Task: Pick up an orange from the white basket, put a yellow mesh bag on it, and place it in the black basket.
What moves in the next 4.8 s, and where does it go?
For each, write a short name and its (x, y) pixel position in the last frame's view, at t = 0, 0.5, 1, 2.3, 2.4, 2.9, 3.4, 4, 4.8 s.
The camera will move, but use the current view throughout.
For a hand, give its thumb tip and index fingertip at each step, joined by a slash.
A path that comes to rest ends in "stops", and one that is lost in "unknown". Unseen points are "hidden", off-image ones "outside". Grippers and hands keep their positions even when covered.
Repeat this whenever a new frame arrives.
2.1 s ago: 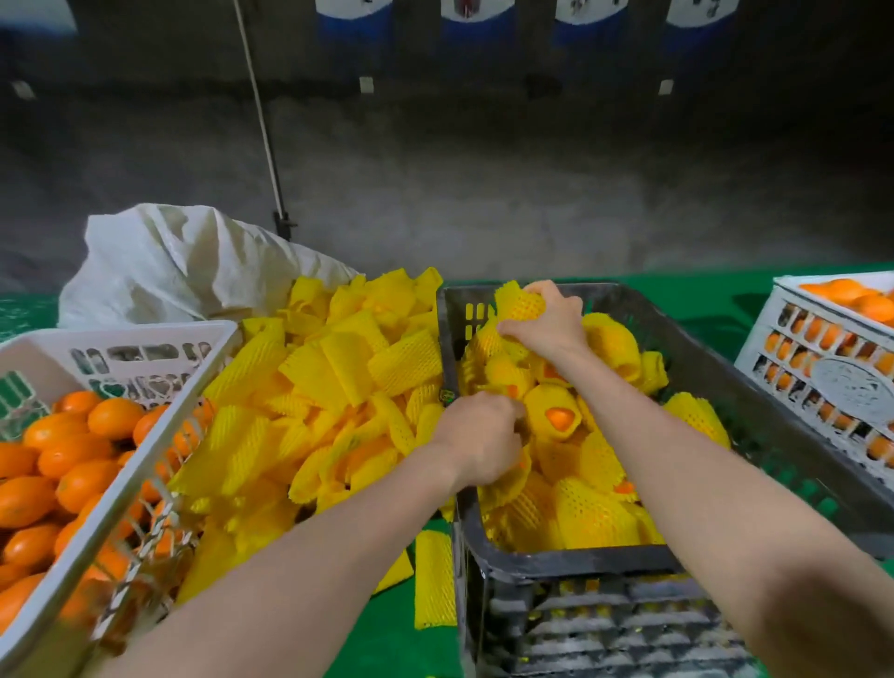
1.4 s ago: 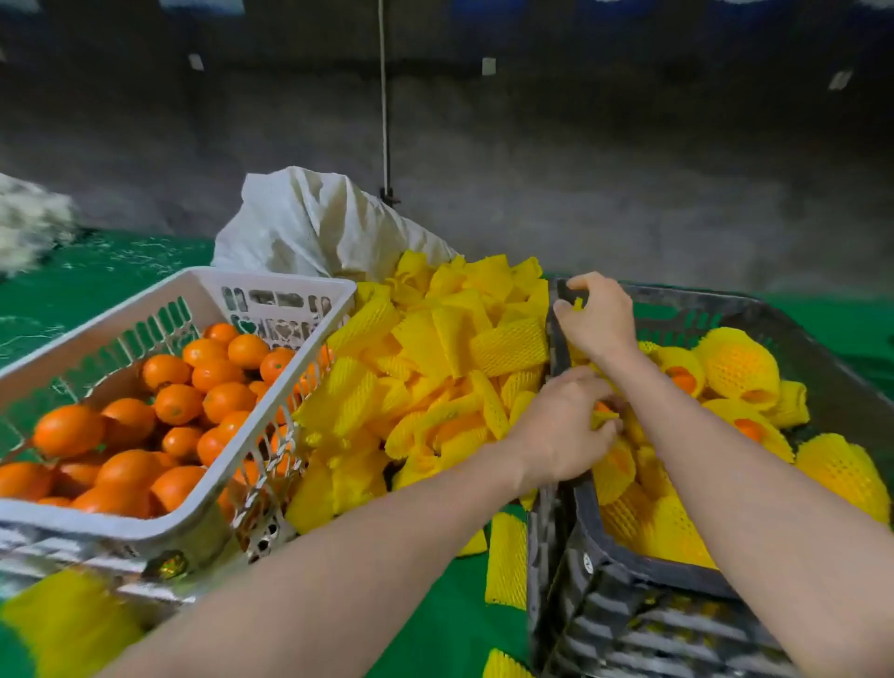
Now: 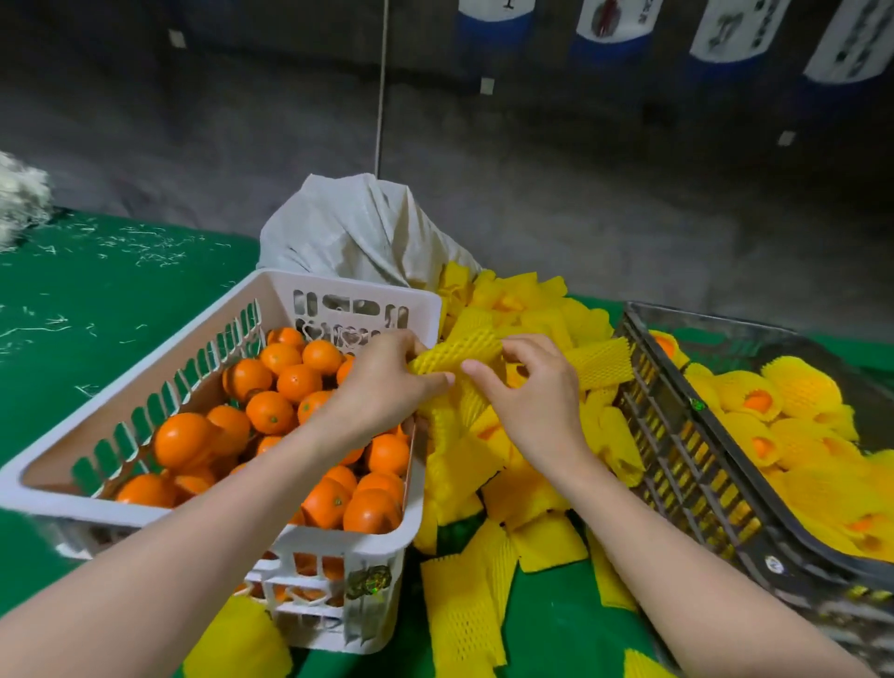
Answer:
yellow mesh sleeve: (455, 354) (365, 388) (397, 407) (579, 422) (567, 419) (561, 414) (585, 423) (577, 439) (773, 373)
orange: hidden hidden (358, 446) (555, 411) (554, 407) (555, 417) (572, 422) (567, 433) (751, 367)
right hand: (467, 360)/(492, 347) (392, 379)/(399, 387) (411, 381)/(404, 383) (581, 388)/(597, 402) (591, 374)/(591, 395) (580, 381)/(563, 390) (575, 389)/(544, 384) (602, 387)/(579, 413) (724, 375)/(761, 338)

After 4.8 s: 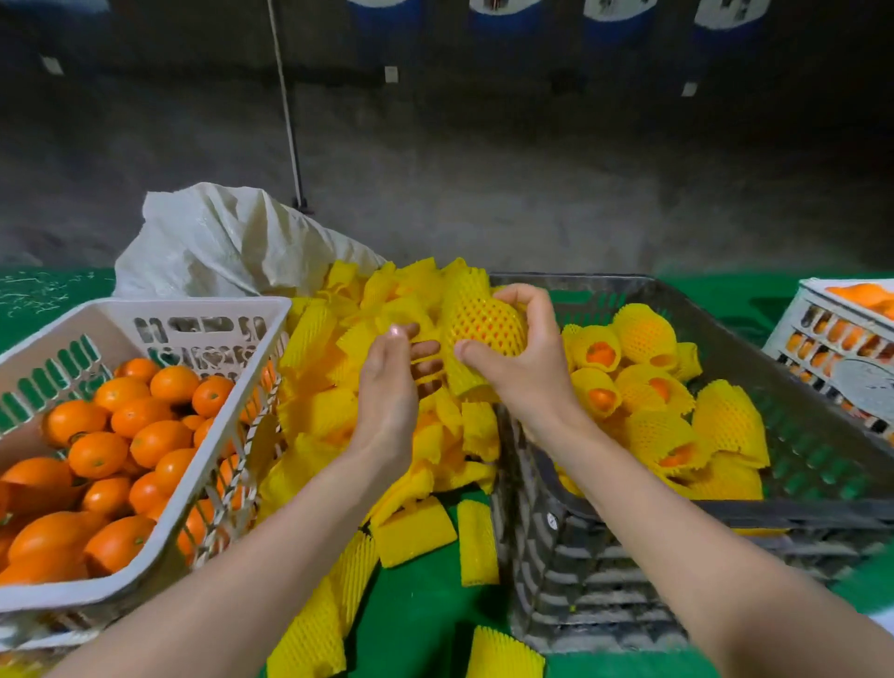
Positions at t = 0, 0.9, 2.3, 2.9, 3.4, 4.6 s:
yellow mesh sleeve: (483, 333) (549, 313) (560, 319) stops
orange: (489, 328) hidden (560, 325) stops
yellow mesh sleeve: hidden hidden (300, 384) (153, 439) (208, 442) (304, 428)
orange: hidden hidden hidden (62, 423) (134, 407) (251, 398)
left hand: (402, 324)/(431, 325) (591, 401)/(576, 383) unknown
right hand: (452, 342)/(491, 297) (536, 322)/(556, 286) (303, 367)/(317, 344) (162, 392)/(137, 378) (220, 384)/(231, 393) (323, 380)/(328, 383)

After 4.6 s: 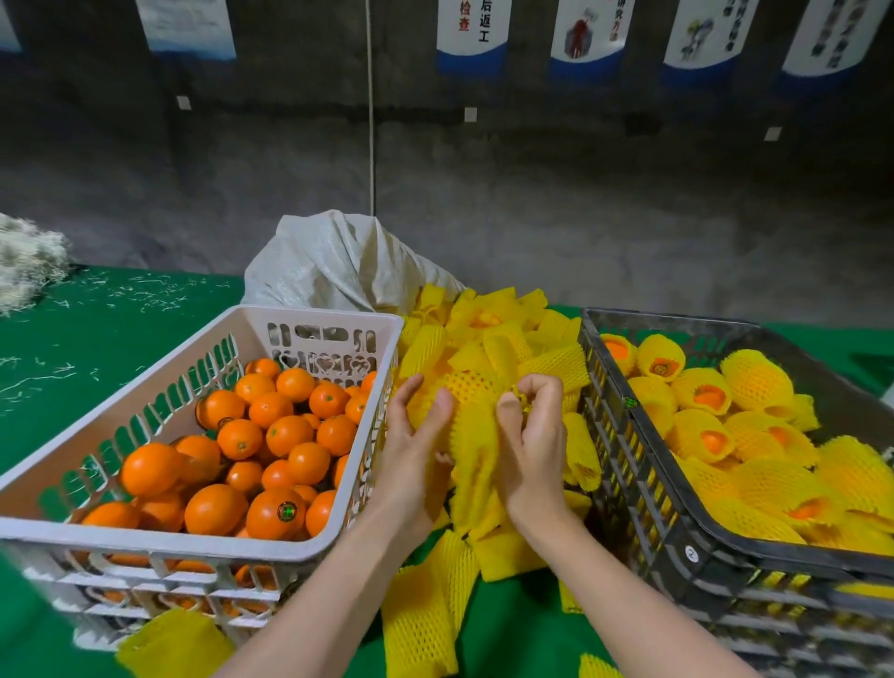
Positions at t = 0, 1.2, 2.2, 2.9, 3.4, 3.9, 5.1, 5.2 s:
yellow mesh sleeve: (472, 433) (481, 446) (712, 395) (714, 456) stops
orange: (465, 401) (483, 454) (739, 392) (738, 444) (737, 467) stops
yellow mesh sleeve: hidden hidden hidden hidden hidden (470, 451) (271, 478) (271, 479)
left hand: (449, 390)/(436, 373) (459, 393)/(457, 413) (617, 358)/(636, 360) (662, 408)/(686, 399) (431, 356)/(444, 355) (317, 395)/(324, 392) unknown
right hand: (502, 392)/(508, 395) (488, 400)/(471, 415) (678, 376)/(700, 341) (683, 455)/(688, 409) (499, 454)/(489, 442) (465, 432)/(464, 428) (283, 413)/(296, 417) (285, 413)/(297, 420)

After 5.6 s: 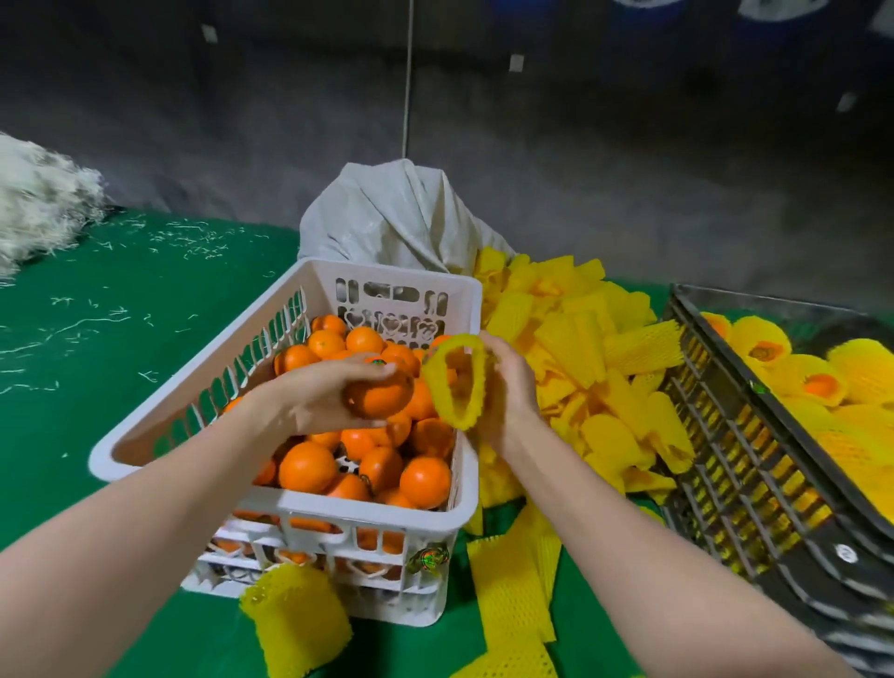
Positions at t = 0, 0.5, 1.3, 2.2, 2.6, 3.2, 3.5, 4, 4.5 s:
yellow mesh sleeve: (457, 380) (574, 459) (671, 459) (704, 464) (683, 450) (688, 464) (676, 459) (659, 468) (636, 433)
orange: (379, 390) (510, 367) (638, 434) (664, 457) (638, 439) (654, 461) (642, 455) (630, 462) (608, 426)
small dark sticker: hidden (512, 438) hidden (660, 402) (640, 392) (659, 408) hidden hidden hidden
left hand: (400, 365)/(405, 360) (544, 354)/(543, 351) (638, 398)/(707, 404) (699, 370)/(696, 383) (658, 360)/(669, 389) (673, 405)/(661, 417) (645, 399)/(635, 428) (607, 413)/(608, 431) (539, 476)/(557, 490)
right hand: (474, 336)/(440, 350) (543, 381)/(552, 397) (737, 393)/(721, 406) (685, 366)/(688, 402) (707, 370)/(630, 382) (673, 394)/(666, 399) (661, 391)/(644, 405) (637, 419)/(627, 417) (626, 387)/(590, 424)

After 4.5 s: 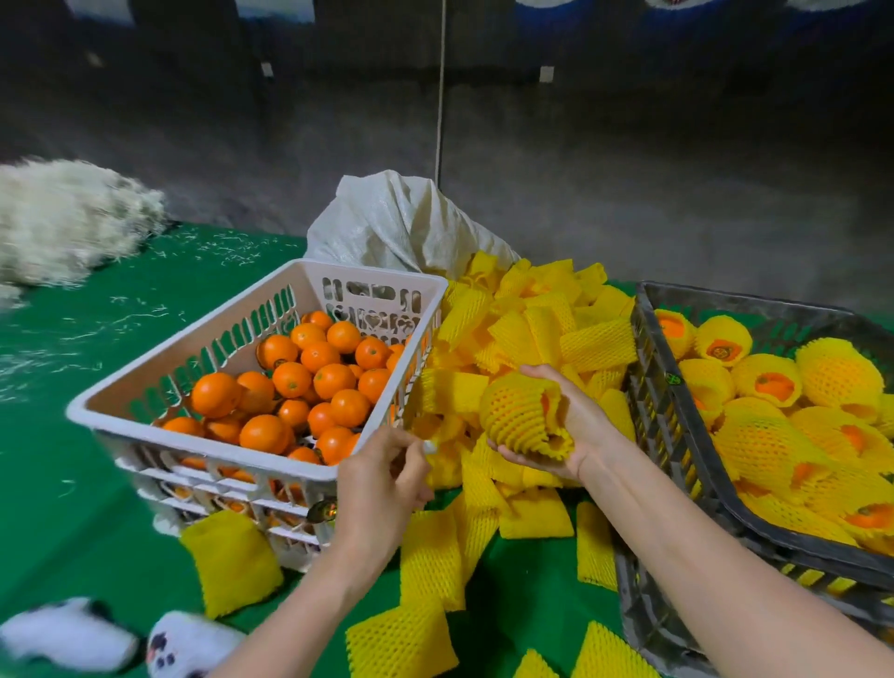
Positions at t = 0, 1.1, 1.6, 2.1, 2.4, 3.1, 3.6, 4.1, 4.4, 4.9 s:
yellow mesh sleeve: (525, 414) (471, 419) (494, 447) (553, 434) (587, 402) (731, 354) (854, 518) (863, 508) (869, 501) (869, 501)
orange: (525, 412) (475, 420) (497, 448) (557, 450) (597, 411) (747, 353) hidden hidden hidden hidden
left hand: (416, 443)/(423, 454) (330, 509)/(339, 511) (478, 408)/(486, 414) (553, 377)/(585, 403) (576, 334)/(581, 343) (635, 342)/(644, 346) (718, 425)/(718, 425) (548, 350)/(551, 355) (458, 365)/(461, 368) (424, 357)/(427, 361)
right hand: (508, 368)/(493, 406) (459, 378)/(442, 415) (496, 381)/(483, 403) (588, 355)/(586, 390) (626, 344)/(592, 341) (743, 326)/(745, 309) (893, 561)/(854, 513) (708, 382)/(717, 366) (525, 446)/(508, 428) (541, 444)/(535, 400)

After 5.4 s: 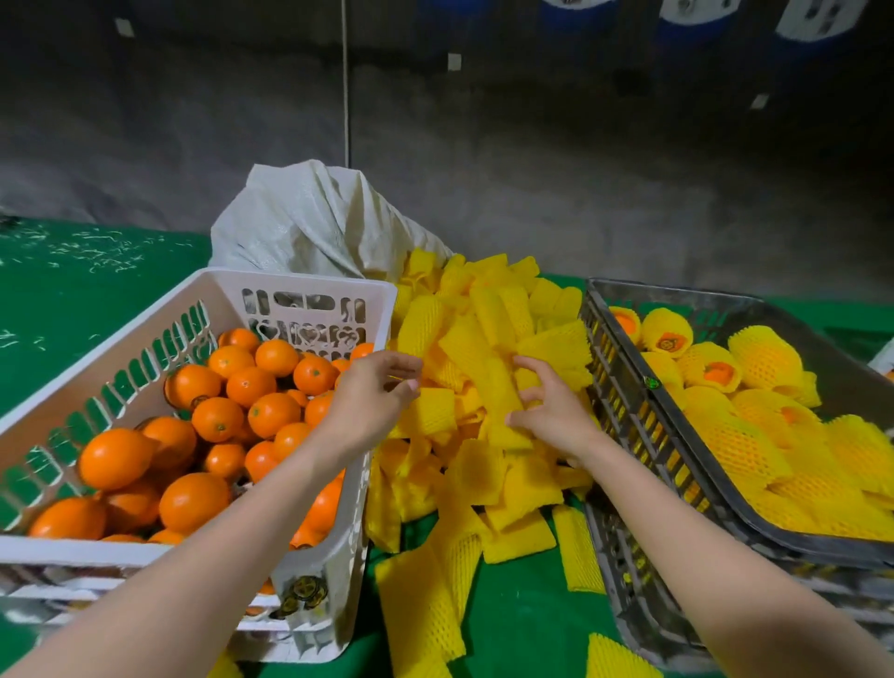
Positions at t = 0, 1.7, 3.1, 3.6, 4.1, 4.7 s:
yellow mesh sleeve: (500, 398) (328, 410) (463, 391) (470, 397) stops
right hand: (502, 416)/(508, 357) (323, 373)/(309, 357) unknown

